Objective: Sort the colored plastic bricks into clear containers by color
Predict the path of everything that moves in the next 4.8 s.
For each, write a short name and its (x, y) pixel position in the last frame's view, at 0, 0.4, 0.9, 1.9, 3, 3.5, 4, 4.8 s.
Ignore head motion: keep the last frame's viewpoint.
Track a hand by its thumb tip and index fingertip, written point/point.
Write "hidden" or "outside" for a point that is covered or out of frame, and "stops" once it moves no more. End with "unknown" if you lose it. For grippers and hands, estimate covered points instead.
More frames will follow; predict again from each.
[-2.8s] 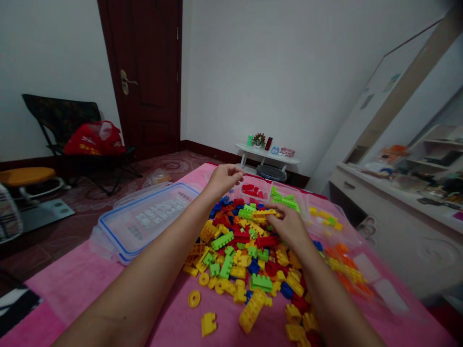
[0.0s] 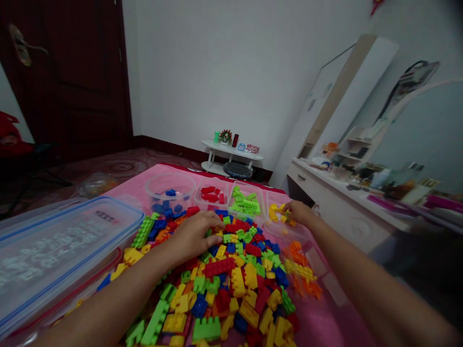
long yellow brick: hidden hidden hidden (175, 250) (239, 221) (227, 221) (226, 218) hidden
small yellow brick: hidden hidden hidden hidden (207, 214) (213, 214) (226, 209) hidden
left hand: (221, 237)/(226, 230) (222, 238)/(228, 230) (217, 218)/(221, 215) (183, 176)/(187, 180) (204, 221)/(208, 218) (229, 219)/(225, 211) (227, 214)/(234, 199) (213, 226)/(220, 212)
right hand: (289, 217)/(284, 212) (290, 218)/(284, 215) (248, 193)/(245, 191) (196, 250)/(192, 250) (244, 212)/(238, 216) (223, 227)/(224, 223) (223, 226)/(226, 218) (266, 207)/(267, 204)

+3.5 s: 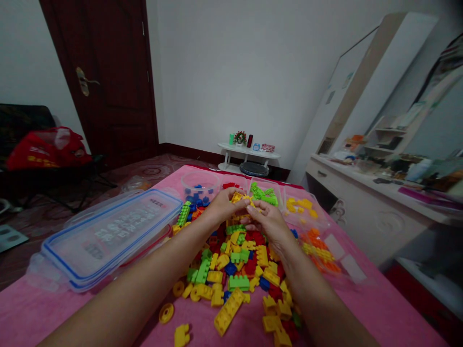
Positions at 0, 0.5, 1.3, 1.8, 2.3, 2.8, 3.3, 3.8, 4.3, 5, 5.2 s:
small yellow brick: (238, 198) (248, 192) hidden hidden hidden hidden hidden hidden hidden hidden hidden
small yellow brick: hidden hidden hidden (241, 215) (243, 213) (244, 205) (248, 215) (252, 216) (275, 204) hidden hidden
long yellow brick: (200, 228) (200, 228) (200, 228) (200, 228) (197, 230) (194, 232) (190, 234) (246, 199) (273, 193) hidden hidden
left hand: (251, 200)/(247, 196) (249, 197)/(254, 186) (237, 210)/(242, 200) (222, 215)/(226, 211) (229, 223)/(238, 215) (248, 212)/(251, 188) (202, 235)/(207, 224) (245, 198)/(245, 191) (245, 201)/(247, 194) (247, 213)/(249, 213) (247, 214)/(250, 215)
right hand: (246, 205)/(247, 205) (248, 201)/(248, 199) (282, 195)/(283, 193) (246, 218)/(246, 215) (249, 215)/(242, 209) (252, 194)/(244, 200) (249, 200)/(246, 201) (252, 196)/(246, 198) (280, 185)/(275, 188) (305, 207)/(308, 208) (319, 246)/(318, 243)

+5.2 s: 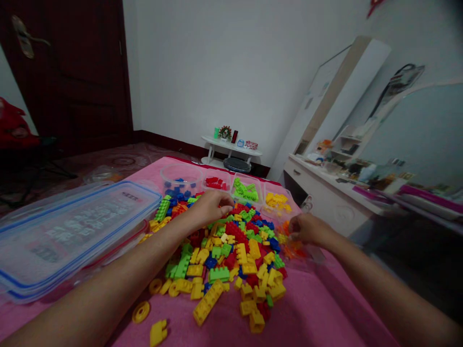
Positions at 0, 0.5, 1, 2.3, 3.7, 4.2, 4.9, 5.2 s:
long thin yellow brick: (285, 238) (293, 198) hidden hidden hidden hidden hidden hidden
left hand: (230, 209)/(233, 209) (230, 211)/(232, 210) (224, 211)/(228, 210) (185, 203)/(189, 198) (202, 221)/(205, 210) (202, 220)/(204, 213) (179, 210)/(178, 202) (177, 217)/(180, 209)
right hand: (292, 237)/(291, 234) (295, 205)/(294, 205) (249, 214)/(241, 206) (256, 225)/(252, 216) (278, 207)/(281, 202) (248, 225)/(248, 216) (244, 222)/(243, 216) (243, 223)/(242, 217)

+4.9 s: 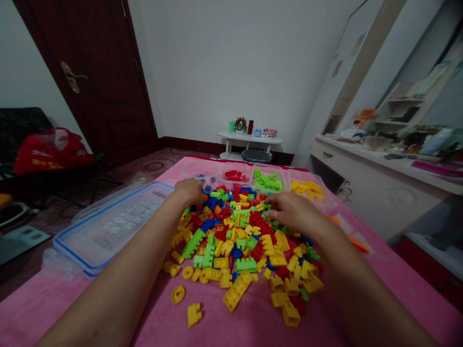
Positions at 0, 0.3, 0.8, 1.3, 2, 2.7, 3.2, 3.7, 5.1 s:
orange brick: hidden hidden (211, 203) (237, 187) (270, 193) (268, 195) (309, 178) hidden hidden
small orange brick: hidden hidden hidden hidden (238, 204) (243, 175) (294, 169) hidden hidden
left hand: (202, 204)/(200, 196) (201, 210)/(202, 203) (204, 212)/(211, 200) (252, 198)/(251, 188) (236, 213)/(241, 206) (252, 181)/(245, 181) (246, 182)/(247, 180) (212, 202)/(214, 201) (222, 185)/(226, 181)
right hand: (267, 212)/(266, 205) (266, 213)/(264, 207) (264, 214)/(263, 206) (243, 207)/(239, 184) (255, 189)/(259, 201) (253, 192)/(254, 197) (291, 177)/(293, 180) (298, 193)/(302, 193) (260, 200)/(254, 189)

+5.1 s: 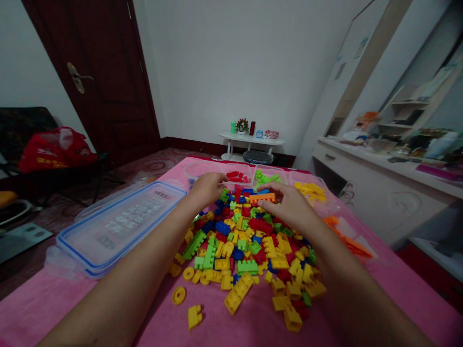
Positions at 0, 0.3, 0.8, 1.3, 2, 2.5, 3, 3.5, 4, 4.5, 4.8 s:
long orange brick: (262, 198) (263, 196) (260, 203) (258, 207) (265, 187) hidden hidden hidden hidden hidden hidden
red brick: hidden hidden hidden hidden hidden hidden (248, 219) (257, 195) (238, 186) hidden hidden
left hand: (224, 186)/(228, 182) (224, 201)/(230, 191) (216, 203)/(222, 196) (215, 204)/(215, 203) (253, 188)/(261, 187) (271, 225)/(277, 211) (240, 222)/(249, 217) (260, 192)/(259, 188) (243, 180)/(244, 178) (249, 174)/(249, 172) (243, 207)/(243, 193)
right hand: (262, 201)/(256, 191) (264, 201)/(257, 188) (257, 206)/(259, 206) (259, 211)/(257, 197) (264, 194)/(261, 188) (326, 197)/(331, 192) (282, 222)/(279, 215) (274, 190)/(270, 184) (283, 176)/(280, 171) (281, 184)/(277, 180) (266, 209)/(260, 203)

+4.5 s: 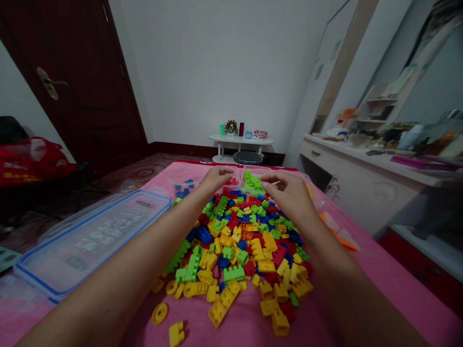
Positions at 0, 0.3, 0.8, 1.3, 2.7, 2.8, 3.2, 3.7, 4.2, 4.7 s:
small green brick: hidden hidden (220, 211) (220, 216) hidden hidden (222, 188) (232, 197) hidden hidden
left hand: (234, 177)/(234, 174) (229, 211)/(229, 196) (219, 223)/(221, 217) (219, 226)/(213, 221) (212, 237)/(210, 224) (211, 234)/(212, 221) (231, 195)/(228, 200) (235, 187)/(243, 188) (271, 163)/(264, 159) (311, 272)/(309, 240)
right hand: (262, 185)/(260, 181) (252, 211)/(246, 206) (264, 229)/(264, 224) (263, 229)/(262, 227) (241, 215)/(236, 213) (240, 214)/(236, 212) (245, 193)/(243, 185) (263, 176)/(261, 172) (315, 155)/(308, 155) (307, 156)/(302, 155)

